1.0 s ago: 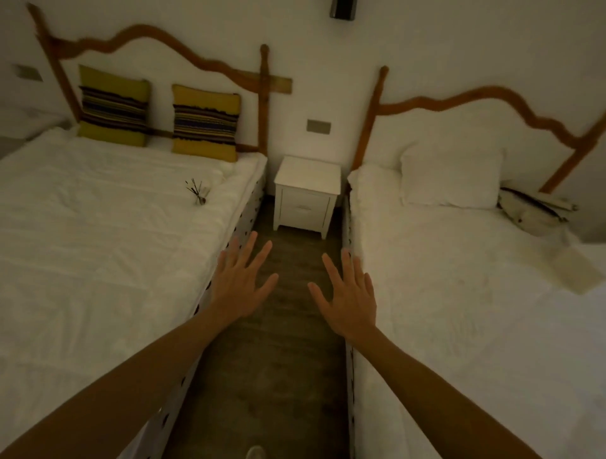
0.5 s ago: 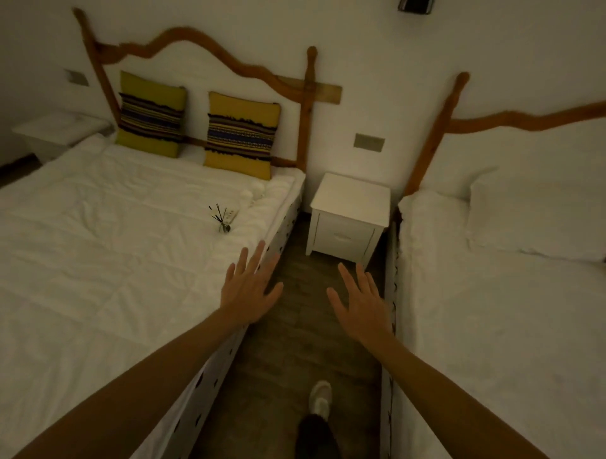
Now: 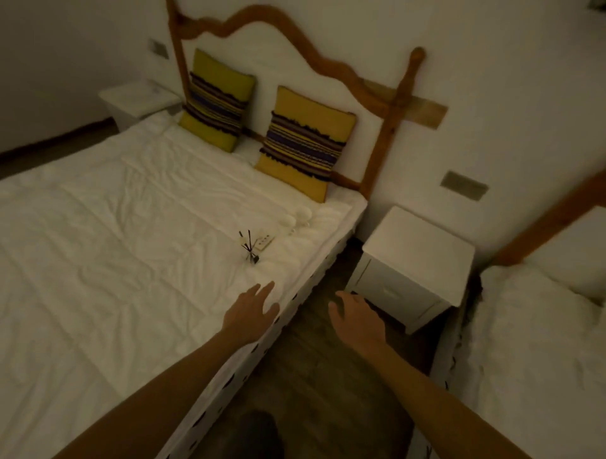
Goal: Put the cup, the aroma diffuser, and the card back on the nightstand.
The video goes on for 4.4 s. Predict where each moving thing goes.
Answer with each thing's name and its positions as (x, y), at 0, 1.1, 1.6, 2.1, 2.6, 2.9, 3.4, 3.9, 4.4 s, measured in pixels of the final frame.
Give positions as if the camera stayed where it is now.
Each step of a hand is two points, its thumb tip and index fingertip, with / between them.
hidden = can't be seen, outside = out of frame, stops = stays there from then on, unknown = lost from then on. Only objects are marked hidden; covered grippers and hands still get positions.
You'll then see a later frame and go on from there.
white cup: (288, 222) (288, 222) (288, 222) (289, 216) (340, 193) (381, 202) (406, 208) stops
white cup: (304, 216) (304, 216) (304, 216) (306, 209) (362, 197) (400, 211) (421, 216) stops
left hand: (277, 302)/(270, 281) (292, 216)/(281, 208) (299, 229)/(278, 217) (298, 223)/(283, 212) (343, 202)/(337, 185) (382, 210)/(379, 194) (406, 216)/(404, 199) (406, 217)/(402, 202) (405, 215)/(393, 195)
right hand: (330, 301)/(338, 292) (306, 215)/(311, 203) (299, 224)/(296, 205) (303, 217)/(307, 200) (352, 198)/(366, 191) (390, 214)/(407, 205) (411, 219)/(428, 211) (412, 220)/(429, 214) (413, 214)/(430, 207)

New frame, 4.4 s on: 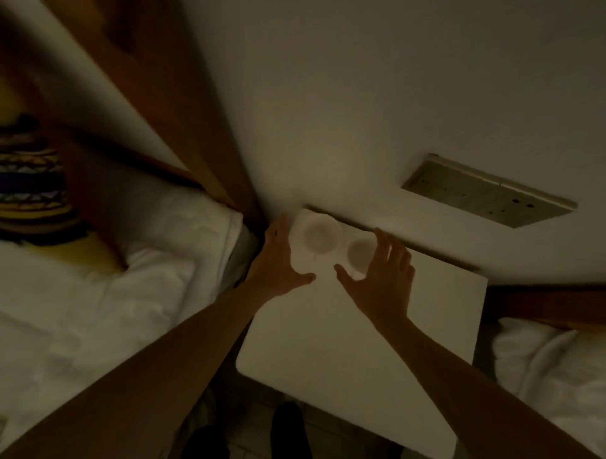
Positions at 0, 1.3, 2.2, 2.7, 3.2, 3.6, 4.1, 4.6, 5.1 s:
reed aroma diffuser with white flower: outside outside outside (138, 411) (399, 356) (426, 288) (417, 277) stops
white no-smoking sign card: outside outside outside (219, 365) (458, 361) (479, 319) (459, 296) (452, 292) (453, 292)
left hand: (318, 273)/(283, 213) outside outside (149, 410)/(145, 391) (409, 366)/(396, 346) (429, 301)/(423, 279) (418, 284)/(413, 272) (415, 292)/(416, 264) (410, 290)/(412, 262)
right hand: (336, 270)/(380, 233) outside outside (219, 380)/(231, 352) (462, 373)/(463, 351) (485, 327)/(487, 317) (467, 301)/(465, 290) stops

